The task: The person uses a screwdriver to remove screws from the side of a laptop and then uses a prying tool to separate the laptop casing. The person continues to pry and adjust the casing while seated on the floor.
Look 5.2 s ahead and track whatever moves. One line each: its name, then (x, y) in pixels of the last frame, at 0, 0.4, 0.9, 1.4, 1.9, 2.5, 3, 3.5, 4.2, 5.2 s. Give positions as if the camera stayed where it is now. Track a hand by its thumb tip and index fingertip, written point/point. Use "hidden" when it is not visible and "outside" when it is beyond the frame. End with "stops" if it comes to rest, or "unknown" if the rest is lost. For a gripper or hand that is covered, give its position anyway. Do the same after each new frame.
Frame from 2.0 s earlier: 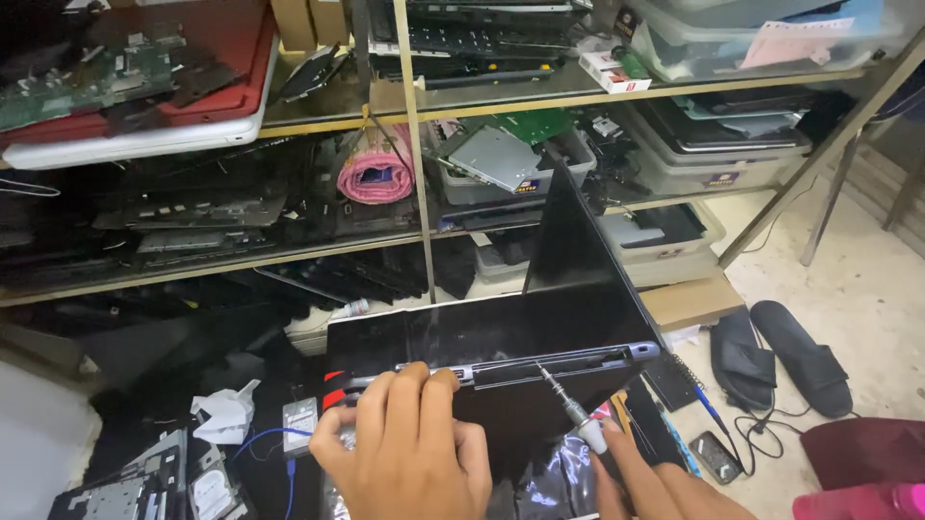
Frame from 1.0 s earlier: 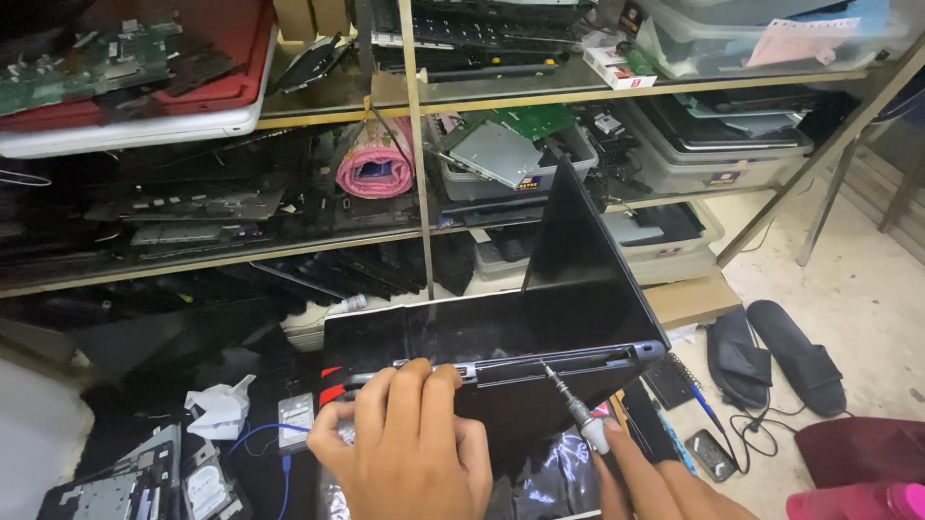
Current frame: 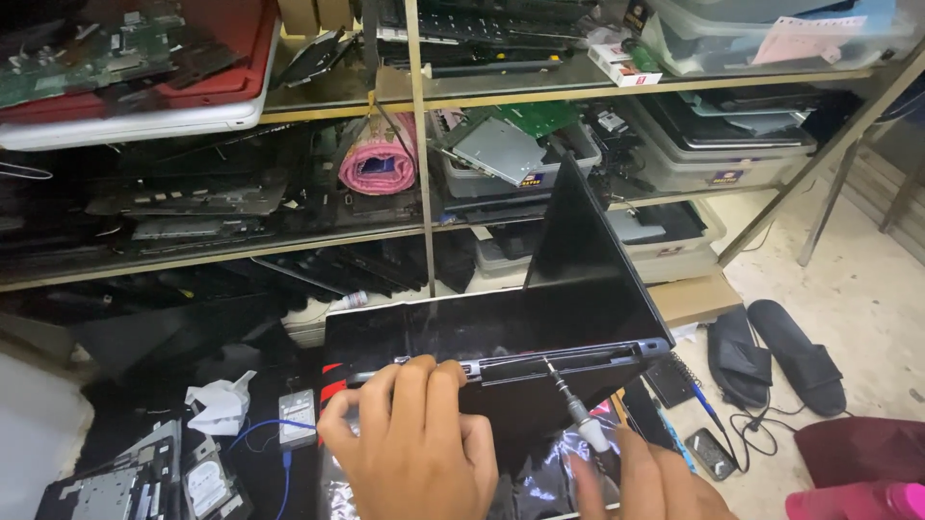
black and silver screwdriver: (591, 432) (590, 432) (585, 429) (579, 431) (583, 433) (584, 432) (583, 433) (578, 430) (691, 419) (553, 464)
left hand: (441, 415)/(456, 380) (442, 416)/(458, 381) (442, 411)/(457, 380) (439, 408)/(449, 380) (439, 408)/(452, 382) (441, 403)/(451, 380) (443, 402)/(451, 381) (440, 404)/(448, 381) (485, 367)/(447, 386) (484, 341)/(466, 370)
right hand: (571, 455)/(617, 430) (578, 463)/(612, 442) (569, 464)/(604, 434) (570, 460)/(596, 431) (584, 457)/(605, 433) (582, 454)/(601, 435) (584, 450)/(604, 424) (577, 451)/(595, 415) (690, 436)/(699, 414) (540, 414)/(537, 374)

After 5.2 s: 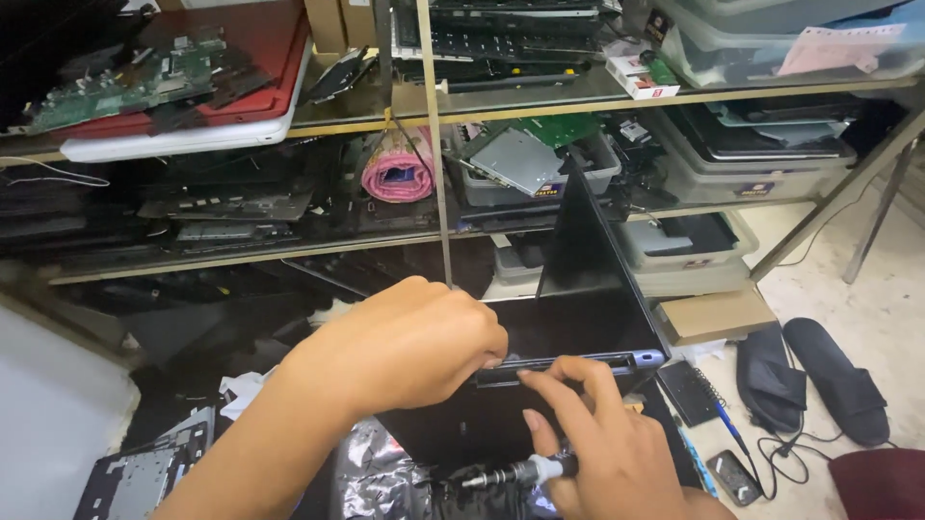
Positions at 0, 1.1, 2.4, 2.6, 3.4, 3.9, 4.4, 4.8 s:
black and silver screwdriver: (541, 468) (545, 485) (633, 433) (598, 448) (583, 451) (571, 443) (573, 446) (580, 443)
left hand: (476, 346)/(459, 372) (468, 341)/(468, 362) (483, 351)/(470, 356) (484, 360)/(494, 379) (488, 364)/(495, 370) (480, 362)/(459, 352) (482, 361)/(475, 366) (483, 360)/(465, 357)
right hand: (531, 419)/(530, 380) (546, 438)/(531, 386) (643, 476)/(652, 422) (620, 494)/(607, 450) (579, 493)/(610, 436) (578, 476)/(593, 439) (570, 467)/(591, 447) (580, 464)/(606, 465)

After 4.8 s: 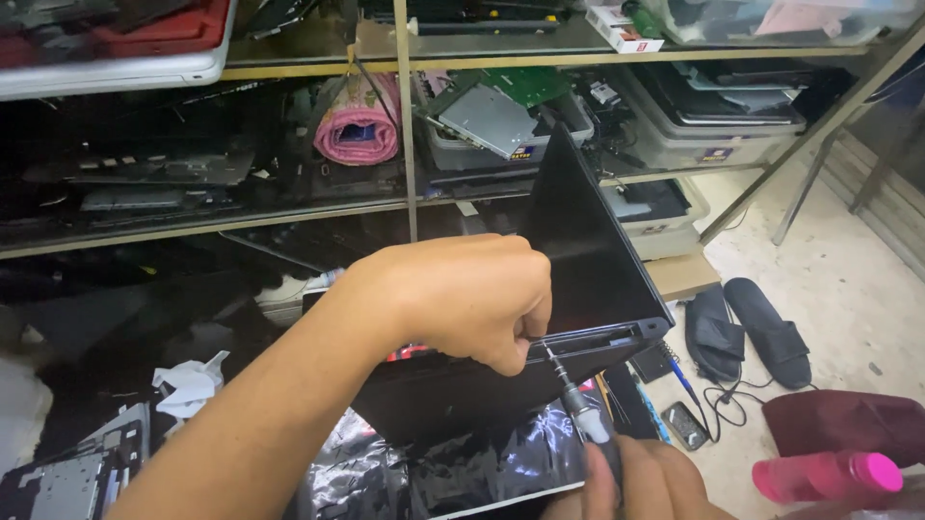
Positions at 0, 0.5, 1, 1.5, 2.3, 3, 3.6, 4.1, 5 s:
right hand: (593, 446)/(618, 445) (584, 453)/(611, 432) (585, 450)/(610, 434) (588, 431)/(612, 442) (605, 436)/(610, 435) (590, 442)/(605, 424) (591, 441)/(606, 423) (598, 438)/(607, 427) (605, 442)/(612, 428)

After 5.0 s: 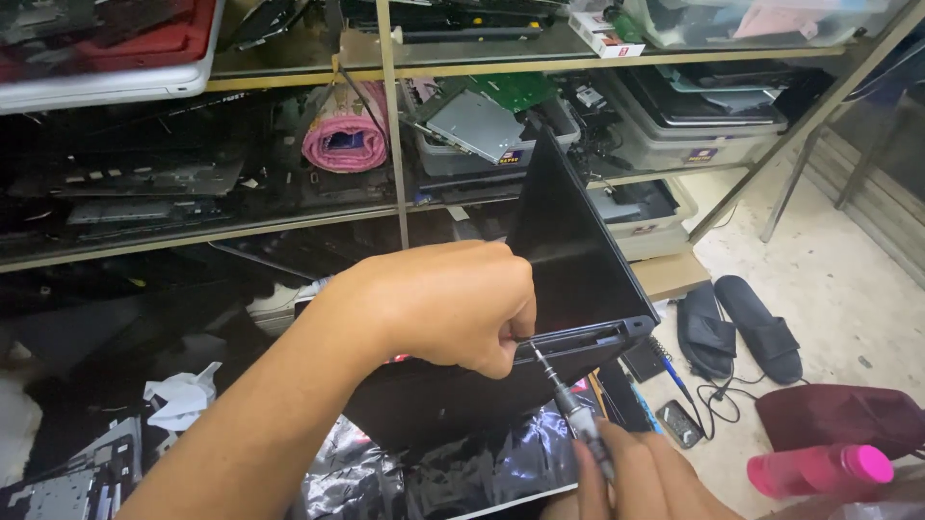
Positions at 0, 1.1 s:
black and silver screwdriver: (581, 423) (620, 455)
right hand: (591, 439)/(598, 425) (622, 462)/(625, 430)

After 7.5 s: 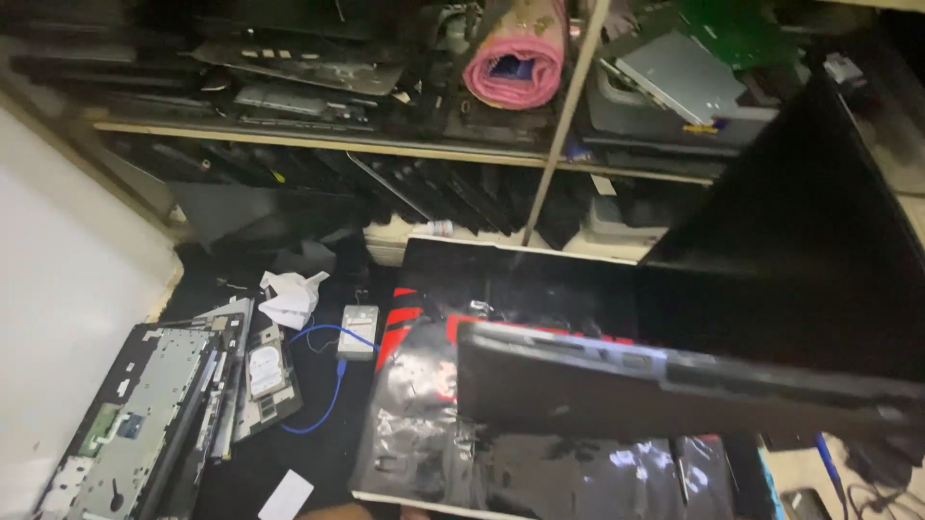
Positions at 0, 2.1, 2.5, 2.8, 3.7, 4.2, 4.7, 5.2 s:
black and silver screwdriver: hidden outside (842, 510) outside outside outside outside outside
open black laptop: (723, 354) (723, 354) (778, 368) (768, 360) (777, 374) (776, 381) (778, 398) (782, 396)

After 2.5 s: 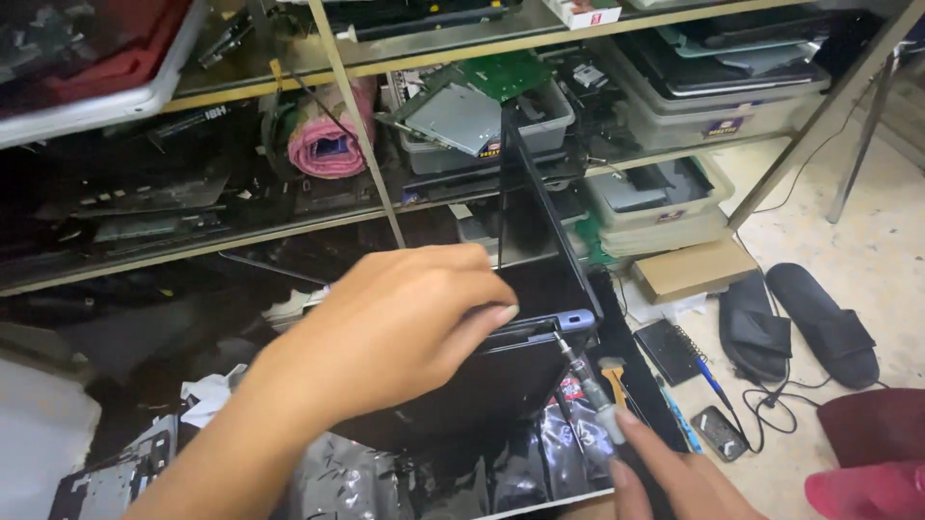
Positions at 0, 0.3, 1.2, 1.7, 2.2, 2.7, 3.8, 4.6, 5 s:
black and silver screwdriver: (610, 423) (605, 417) (601, 416) (599, 415) (598, 412) (601, 407) (688, 411) (639, 423) (632, 417)
open black laptop: (491, 339) (483, 336) (483, 345) (486, 350) (488, 362) (492, 359) (484, 333) stops
left hand: (501, 313)/(501, 316) (509, 320)/(518, 325) (477, 301)/(450, 320) (473, 304)/(456, 319) (475, 311)/(459, 318) (486, 315)/(465, 325) (582, 376)/(541, 333) (531, 364)/(545, 326) (513, 361)/(543, 326)
right hand: (624, 468)/(625, 404) (621, 463)/(613, 406) (625, 459)/(616, 405) (622, 459)/(616, 401) (626, 455)/(614, 401) (624, 453)/(614, 393) (686, 442)/(704, 415) (641, 460)/(643, 425) (633, 451)/(642, 418)

